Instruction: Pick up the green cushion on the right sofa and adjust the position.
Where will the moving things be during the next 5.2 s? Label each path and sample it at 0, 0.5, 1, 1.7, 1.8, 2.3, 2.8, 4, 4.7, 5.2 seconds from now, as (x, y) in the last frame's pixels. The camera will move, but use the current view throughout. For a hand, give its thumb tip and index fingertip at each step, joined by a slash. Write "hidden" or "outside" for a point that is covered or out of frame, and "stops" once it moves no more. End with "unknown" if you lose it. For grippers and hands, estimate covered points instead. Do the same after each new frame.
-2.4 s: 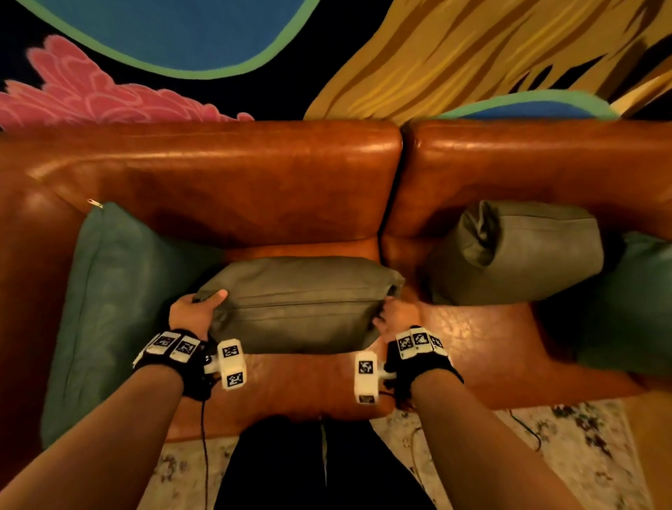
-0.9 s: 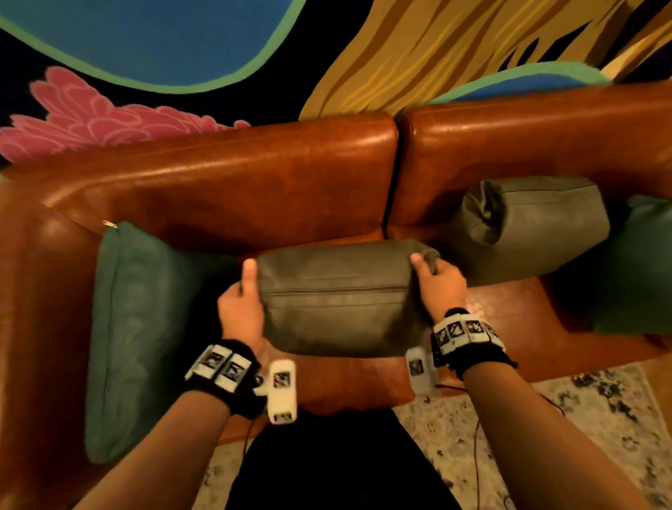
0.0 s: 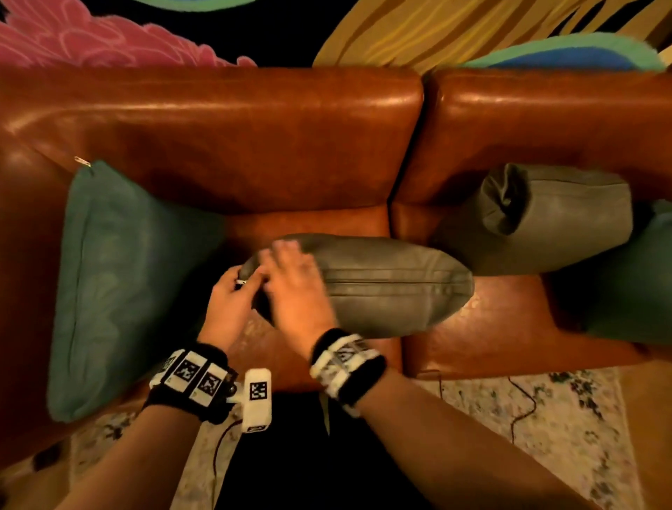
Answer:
gray leather cushion: (359, 285) (333, 278) (330, 260) (341, 258) (339, 263) (329, 274) (329, 274) (301, 265) (281, 257) (346, 258)
left hand: (261, 269)/(264, 270) (224, 267)/(234, 268) (194, 234)/(206, 239) (209, 241)/(212, 252) (206, 236)/(207, 240) (243, 271)/(251, 285) (240, 270)/(246, 285) (190, 240)/(190, 262) (148, 213)/(161, 236) (243, 209)/(241, 224)
right hand: (276, 289)/(270, 254) (375, 271)/(393, 246) (463, 239)/(460, 259) (466, 207)/(472, 235) (398, 215)/(420, 239) (343, 253)/(340, 243) (413, 261)/(410, 259) (395, 247)/(410, 268) (387, 248)/(397, 260) (456, 241)/(464, 253)

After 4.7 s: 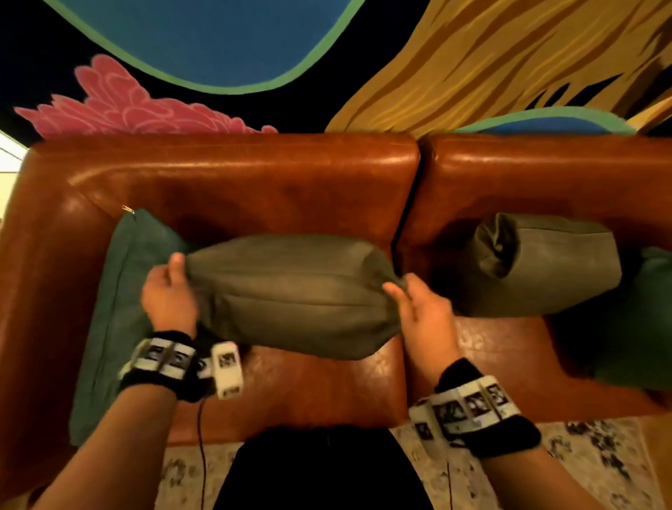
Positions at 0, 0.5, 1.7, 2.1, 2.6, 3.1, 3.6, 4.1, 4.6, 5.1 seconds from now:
gray leather cushion: (292, 293) (349, 295) (330, 307) (352, 306) (321, 299) (357, 312) (354, 304) (323, 285) (373, 300) (372, 296)
left hand: (182, 254)/(189, 273) (261, 252)/(258, 264) (238, 262)/(239, 286) (275, 254)/(274, 280) (397, 323)/(396, 320) (261, 261)/(260, 278) (247, 215)/(243, 246) (394, 295)/(391, 301) (307, 275)/(297, 258) (296, 248)/(287, 263)
right hand: (384, 287)/(393, 297) (449, 282)/(457, 293) (443, 284)/(438, 305) (464, 293)/(459, 313) (409, 320)/(408, 317) (448, 323)/(445, 328) (467, 323)/(472, 341) (397, 307)/(396, 293) (449, 307)/(446, 318) (460, 315)/(459, 314)

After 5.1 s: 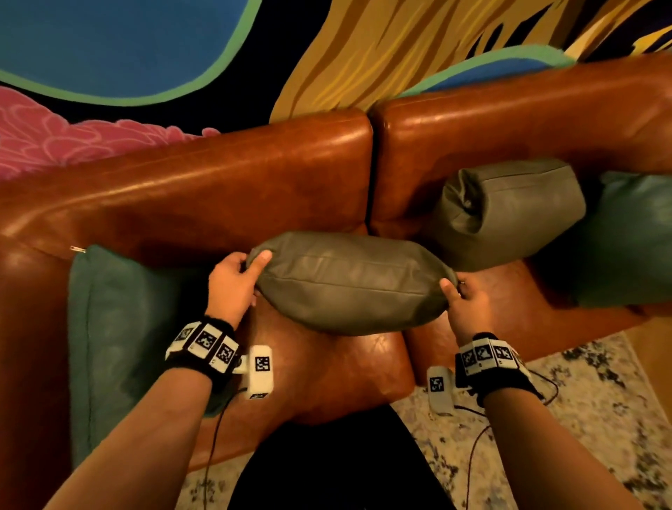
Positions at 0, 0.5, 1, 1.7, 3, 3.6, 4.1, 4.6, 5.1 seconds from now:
gray leather cushion: (352, 282) (377, 290) (334, 293) (328, 292) (285, 293) (279, 285) (263, 275) (236, 247) (243, 244)
left hand: (264, 251)/(260, 268) (287, 267)/(297, 261) (251, 266)/(244, 294) (196, 305)/(193, 309) (181, 277)/(183, 310) (190, 302)/(192, 299) (170, 278)/(171, 276) (144, 272)/(145, 271) (247, 266)/(242, 245)
right hand: (442, 280)/(441, 279) (272, 260)/(283, 229) (427, 266)/(439, 267) (308, 264)/(318, 241) (386, 254)/(402, 268) (265, 306)/(261, 274) (361, 228)/(370, 227) (335, 204)/(346, 212) (254, 282)/(248, 244)

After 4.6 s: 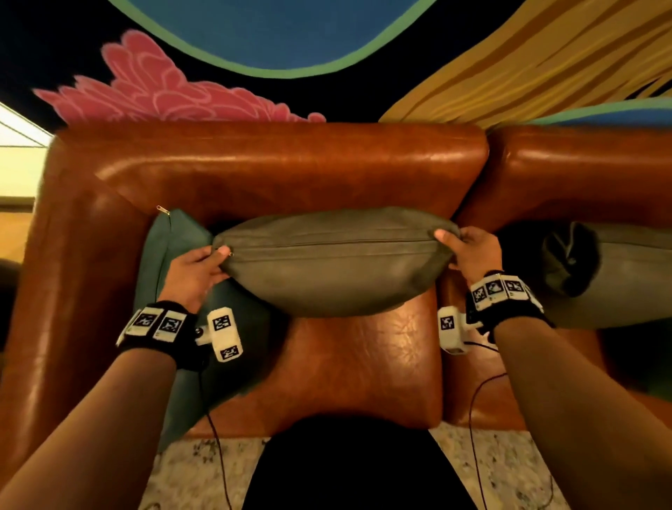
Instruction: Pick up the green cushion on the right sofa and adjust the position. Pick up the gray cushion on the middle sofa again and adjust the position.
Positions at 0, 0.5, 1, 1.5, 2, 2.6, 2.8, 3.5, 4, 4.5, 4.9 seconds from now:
gray leather cushion: (336, 260) (343, 258) (341, 271) (356, 269) (356, 269) hidden hidden hidden hidden hidden hidden
green leather cushion: (643, 358) (643, 358) (643, 358) (643, 358) (643, 358) (643, 358) (668, 322) (660, 362) (659, 362) (661, 373) (669, 374)
left hand: (226, 252)/(226, 251) (330, 274)/(327, 248) (257, 263)/(237, 235) (329, 280)/(317, 251) (624, 303)/(619, 271) outside outside outside outside outside outside
right hand: (436, 231)/(444, 242) (331, 290)/(333, 249) (411, 265)/(437, 236) (413, 291)/(431, 258) outside outside outside outside outside outside outside

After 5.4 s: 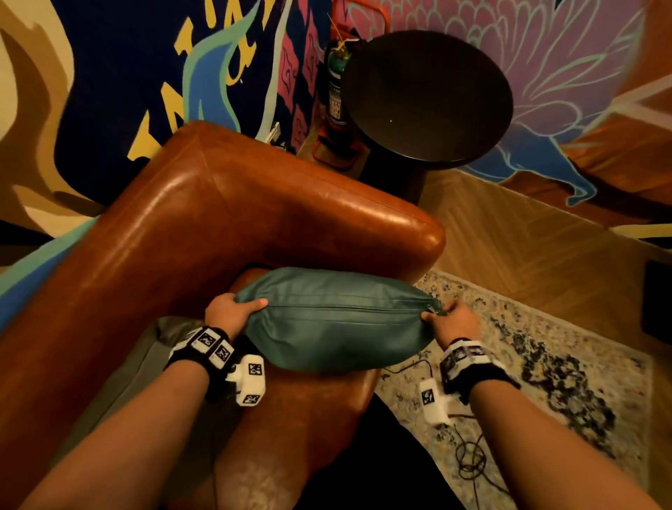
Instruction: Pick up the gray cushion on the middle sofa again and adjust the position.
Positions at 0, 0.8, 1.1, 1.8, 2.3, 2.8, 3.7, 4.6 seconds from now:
green leather cushion: (338, 318) (343, 320) (346, 320) (320, 313) (310, 315) (309, 308) (315, 308) (331, 316)
left hand: (270, 300)/(252, 312) (260, 292)/(259, 301) (255, 269)/(268, 275) (244, 275)/(232, 274) (253, 285)/(244, 279) (257, 272)/(245, 275) (240, 281)/(231, 285) (255, 273)/(252, 283)
right hand: (424, 316)/(439, 310) (385, 299)/(413, 282) (447, 298)/(436, 317) (386, 267)/(393, 288) (397, 338)/(392, 339) (376, 336)/(381, 329) (396, 303)/(399, 307) (402, 298)/(408, 305)

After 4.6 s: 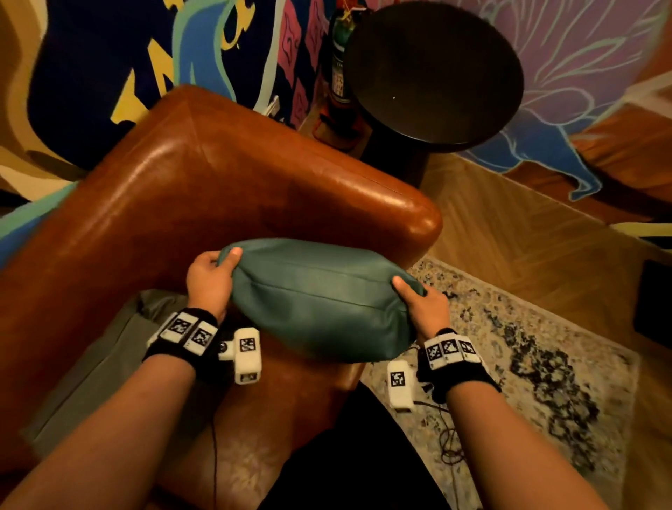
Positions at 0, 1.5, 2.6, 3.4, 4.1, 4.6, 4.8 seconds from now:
green leather cushion: (320, 298) (317, 291) (286, 301) (317, 299) (309, 299) (283, 304) (288, 305)
left hand: (240, 247)/(237, 258) (243, 250)/(235, 265) (199, 264)/(189, 269) (234, 262)/(232, 257) (231, 260)/(236, 253) (204, 268)/(201, 263) (213, 267)/(207, 265)
right hand: (392, 282)/(399, 289) (389, 294)/(397, 294) (351, 306)/(357, 299) (402, 311)/(407, 309) (394, 306)/(394, 302) (360, 293)/(357, 299) (367, 311)/(374, 307)

